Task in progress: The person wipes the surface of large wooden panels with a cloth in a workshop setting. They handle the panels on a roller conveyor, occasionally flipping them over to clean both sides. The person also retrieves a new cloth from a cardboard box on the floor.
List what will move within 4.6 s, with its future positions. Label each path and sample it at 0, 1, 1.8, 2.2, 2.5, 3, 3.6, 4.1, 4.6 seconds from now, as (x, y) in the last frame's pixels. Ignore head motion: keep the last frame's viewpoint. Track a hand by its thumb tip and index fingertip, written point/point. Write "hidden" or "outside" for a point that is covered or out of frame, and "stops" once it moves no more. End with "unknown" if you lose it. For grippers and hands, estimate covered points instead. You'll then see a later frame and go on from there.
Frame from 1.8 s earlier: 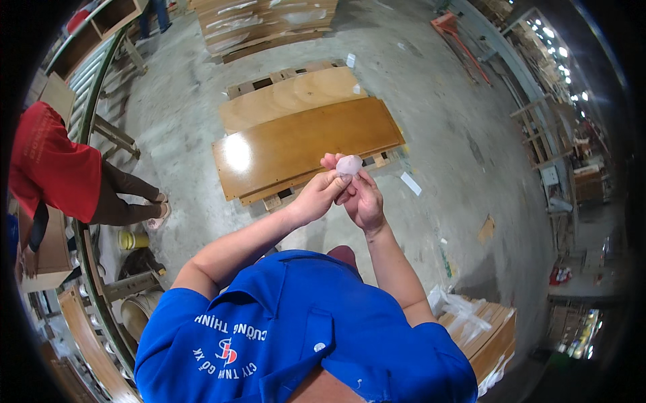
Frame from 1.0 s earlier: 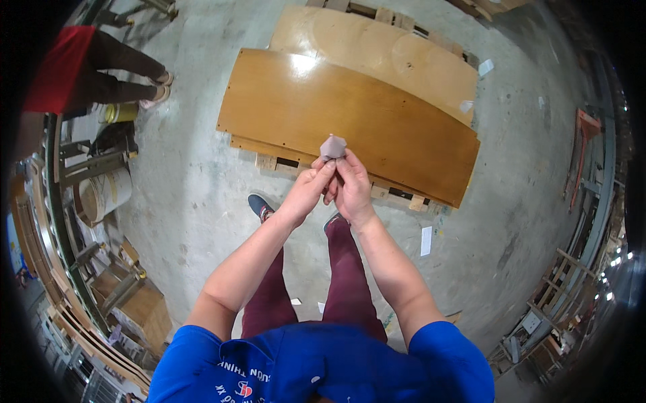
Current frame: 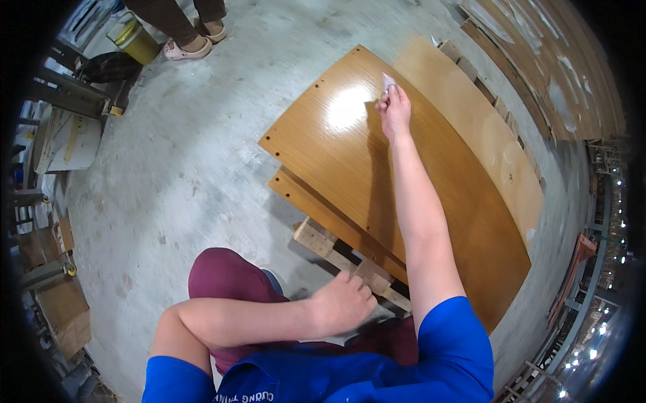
small white glue pouch: (389, 84) (364, 54) (348, 67) (327, 87) (328, 88) (305, 109) (279, 136) (284, 148) (291, 153)
left hand: (361, 314)/(361, 301) (317, 305)/(322, 293) (324, 298)/(324, 289) (329, 300)/(329, 290) (329, 301)/(329, 292) (333, 303)/(332, 294) (335, 306)/(333, 297) (349, 317)/(348, 307) (361, 324)/(360, 312)
right hand: (390, 84)/(385, 80) (368, 48)/(369, 49) (350, 61)/(352, 60) (331, 81)/(332, 77) (330, 83)/(332, 79) (307, 104)/(309, 100) (284, 132)/(282, 126) (290, 143)/(286, 136) (293, 147)/(291, 141)

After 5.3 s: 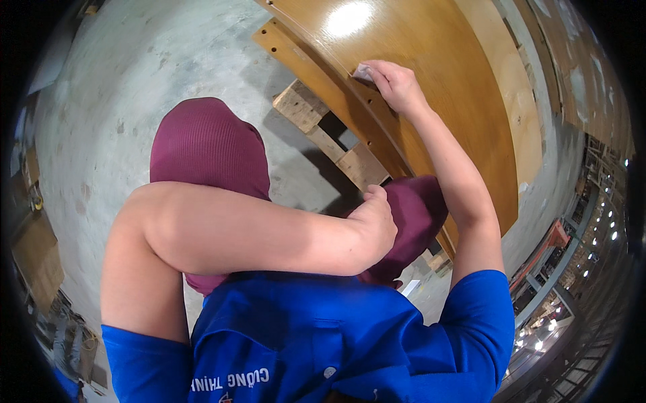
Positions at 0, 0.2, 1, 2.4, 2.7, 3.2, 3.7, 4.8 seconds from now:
small white glue pouch: (363, 73) (379, 93) (403, 127) (450, 216) (458, 238) (457, 245) (461, 260) (467, 274)
left hand: (360, 239)/(362, 225) (361, 240)/(362, 226) (361, 237)/(359, 225) (367, 222)/(360, 215) (385, 213)/(381, 202) (447, 185)/(446, 174) (450, 170)/(470, 147) (440, 171)/(471, 141)
right hand: (370, 70)/(365, 63) (386, 91)/(381, 84) (408, 126)/(404, 119) (453, 219)/(454, 213) (462, 241)/(463, 236) (460, 248)/(460, 244) (464, 264)/(464, 259) (470, 276)/(470, 274)

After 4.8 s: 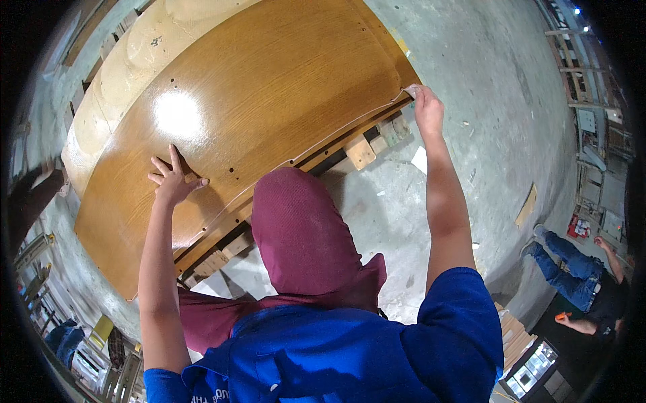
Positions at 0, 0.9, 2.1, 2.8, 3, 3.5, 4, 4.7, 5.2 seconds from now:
small white glue pouch: (412, 91) (381, 43) outside outside (215, 41) (176, 72) (180, 76) (224, 144) (239, 161)
right hand: (418, 88)/(415, 84) (387, 38)/(384, 36) outside outside (214, 36)/(212, 34) (172, 68)/(174, 66) (176, 71)/(178, 69) (226, 140)/(225, 137) (241, 158)/(238, 155)

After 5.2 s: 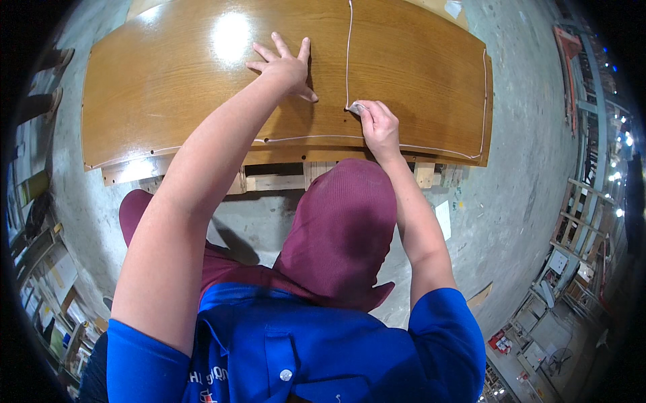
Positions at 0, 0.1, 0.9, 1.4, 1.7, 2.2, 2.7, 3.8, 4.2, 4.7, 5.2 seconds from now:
small white glue pouch: (356, 108) (353, 112) (400, 133) (248, 148) (232, 218) hidden hidden hidden hidden outside outside
left hand: (312, 98)/(308, 39) (311, 98)/(306, 39) (299, 67)/(298, 75) (260, 186)/(264, 178) (245, 264)/(268, 270) unknown
right hand: (362, 107)/(359, 103) (360, 112)/(357, 109) (415, 119)/(397, 117) (250, 148)/(242, 133) (236, 225)/(219, 207) unknown

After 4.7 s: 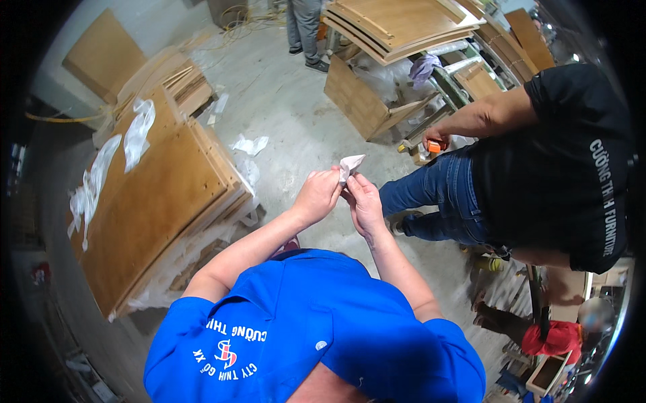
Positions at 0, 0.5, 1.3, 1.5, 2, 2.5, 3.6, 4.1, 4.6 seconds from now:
small white glue pouch: (349, 166) (388, 124) (399, 58) (408, 49) (457, 108) (468, 120) (496, 193) hidden hidden
curved wooden panel with cleats: (478, 85) (478, 85) (478, 85) (478, 85) (478, 85) (478, 85) (478, 85) (478, 85) (531, 112)
left hand: (342, 183)/(342, 178) (375, 128)/(376, 141) (393, 60)/(390, 69) (400, 54)/(398, 55) (407, 41)/(411, 35) (400, 39)/(401, 32) (401, 36)/(402, 28) (424, 55)/(422, 49) (426, 55)/(423, 50)
right hand: (352, 179)/(341, 169) (384, 125)/(376, 119) (398, 62)/(393, 58) (406, 51)/(403, 49) (453, 107)/(455, 107) (466, 120)/(468, 121) (493, 189)/(494, 191) (501, 209)/(501, 209) (513, 135)/(522, 136)

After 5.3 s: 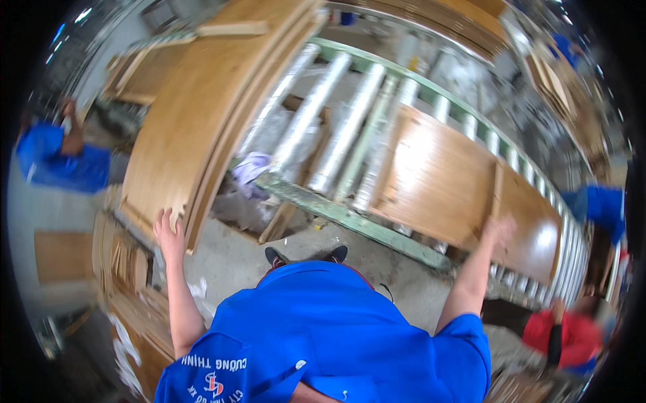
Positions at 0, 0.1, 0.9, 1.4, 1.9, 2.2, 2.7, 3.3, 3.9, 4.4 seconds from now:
curved wooden panel with cleats: (490, 196) (476, 201) (537, 248) stops
stack of curved wooden panels with cleats: (207, 91) (188, 106) (200, 125) (245, 136) (256, 140) (278, 139) (356, 138) (397, 136) (392, 125) (404, 132)
left hand: (170, 222)/(161, 211) (146, 233)/(136, 225) (165, 233)/(177, 223) (272, 274)/(280, 280) (198, 231)/(211, 227) (227, 248)/(239, 243) (382, 269)/(387, 274) (291, 117)/(293, 117) (289, 72)/(289, 64) (290, 66)/(291, 58)
right hand: (479, 214)/(498, 213) (482, 208)/(499, 208) (297, 241)/(298, 230) (354, 259)/(352, 255) (349, 252)/(340, 244) (369, 256)/(364, 245) (444, 260)/(440, 249) (481, 303)/(477, 293) (479, 289)/(480, 290) (484, 306)/(485, 299)

